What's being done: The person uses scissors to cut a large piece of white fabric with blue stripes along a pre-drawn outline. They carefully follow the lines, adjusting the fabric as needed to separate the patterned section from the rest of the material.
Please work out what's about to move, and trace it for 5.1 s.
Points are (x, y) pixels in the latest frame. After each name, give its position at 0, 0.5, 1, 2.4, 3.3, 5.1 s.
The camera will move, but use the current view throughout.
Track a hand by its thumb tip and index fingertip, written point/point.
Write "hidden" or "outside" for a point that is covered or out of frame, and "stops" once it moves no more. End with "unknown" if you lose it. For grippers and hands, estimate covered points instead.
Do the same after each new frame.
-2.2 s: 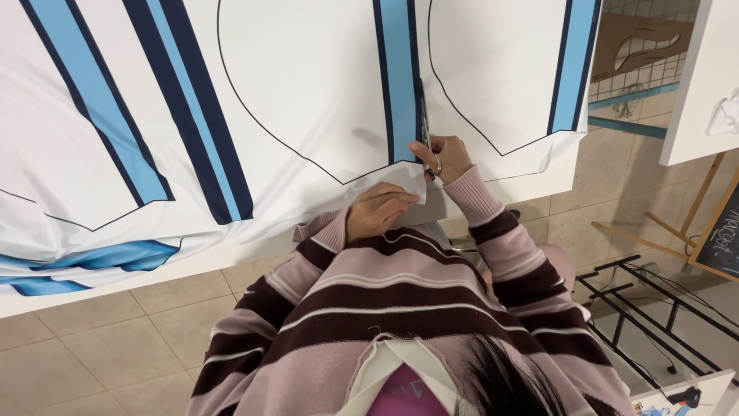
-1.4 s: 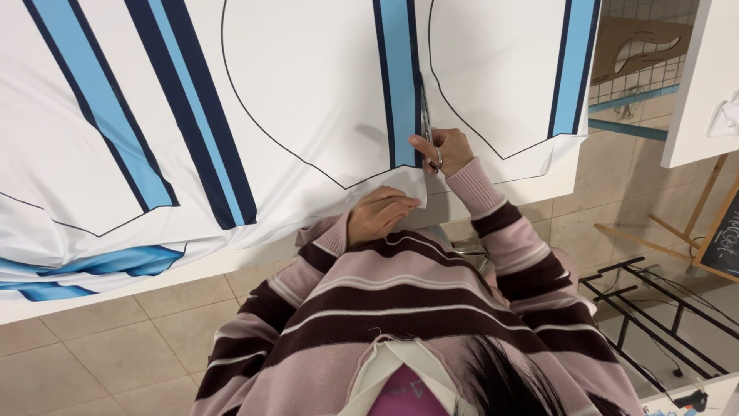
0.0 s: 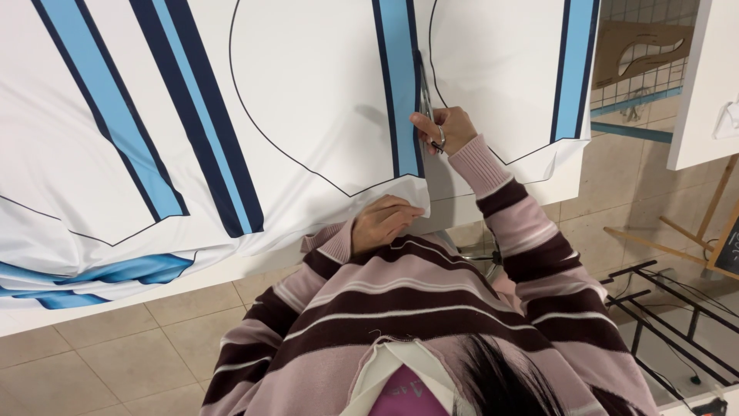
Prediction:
metal scissors: (428, 106) (427, 93) (428, 92) (475, 178) (494, 84) hidden
white fabric with blue stripes: (291, 122) (292, 123) (292, 122) (290, 136) (255, 144) (249, 125)
left hand: (408, 222)/(414, 215) (408, 224)/(414, 218) (408, 223)/(414, 217) (380, 210)/(383, 199) (47, 168)/outside (63, 125)/(59, 111)
right hand: (409, 116)/(426, 139) (409, 102)/(421, 127) (407, 107)/(425, 128) (462, 197)/(467, 178) (471, 105)/(498, 64) (293, 151)/(292, 117)

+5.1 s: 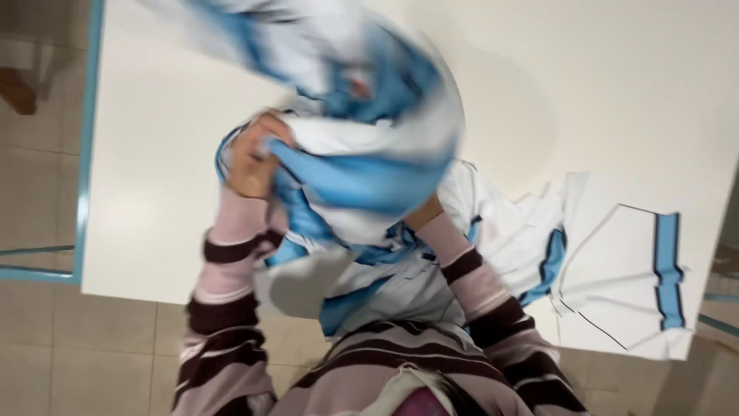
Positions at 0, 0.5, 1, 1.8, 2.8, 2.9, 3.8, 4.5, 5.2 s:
metal scissors: hidden (606, 268) (631, 214) (616, 222) (605, 277) (630, 258) (513, 282) (513, 256) (512, 253)
white fabric with blue stripes: (375, 185) (424, 190) (425, 189) (426, 187) (462, 200) (461, 203) (414, 217) (422, 214) (419, 212)
left hand: (263, 145)/(269, 136) (378, 178)/(378, 132) unknown
right hand: (388, 215)/(398, 189) (577, 277)/(595, 268) (600, 211)/(655, 208) (591, 227)/(626, 210) (583, 285)/(601, 274) (607, 270)/(632, 261) (505, 294)/(507, 297) (500, 266)/(503, 274) (497, 265)/(505, 278)

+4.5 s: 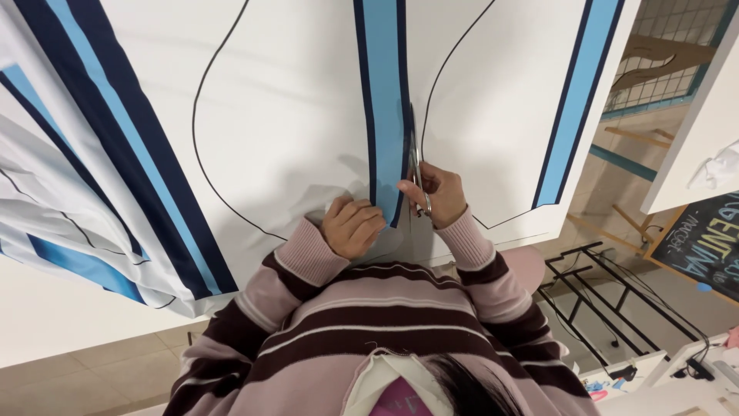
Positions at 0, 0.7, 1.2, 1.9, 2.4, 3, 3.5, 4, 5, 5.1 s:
metal scissors: (416, 164) (414, 160) (417, 144) (420, 131) (420, 132) (420, 114) (420, 100) (422, 97) (422, 68) (422, 60)
right hand: (399, 183)/(408, 188) (395, 183)/(410, 193) (397, 165)/(413, 180) (399, 150)/(413, 167) (399, 150)/(416, 168) (399, 131)/(415, 153) (402, 116)/(413, 139) (400, 116)/(417, 139) (400, 87)/(416, 114) (400, 81)/(417, 110)

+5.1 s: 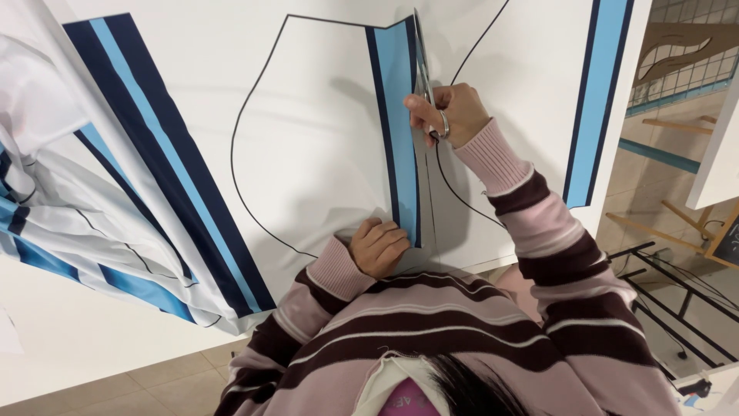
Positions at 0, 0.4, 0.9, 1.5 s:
metal scissors: (426, 79) (426, 77) (432, 72) (531, 127)
white fabric with blue stripes: (298, 157) (299, 157) (303, 158) (304, 173)
left hand: (403, 238)/(405, 239) (404, 239)/(407, 239) (406, 240)/(408, 240) (416, 276)/(431, 260)
right hand: (405, 100)/(424, 125) (403, 100)/(424, 122) (406, 92)/(428, 116) (496, 144)/(516, 127)

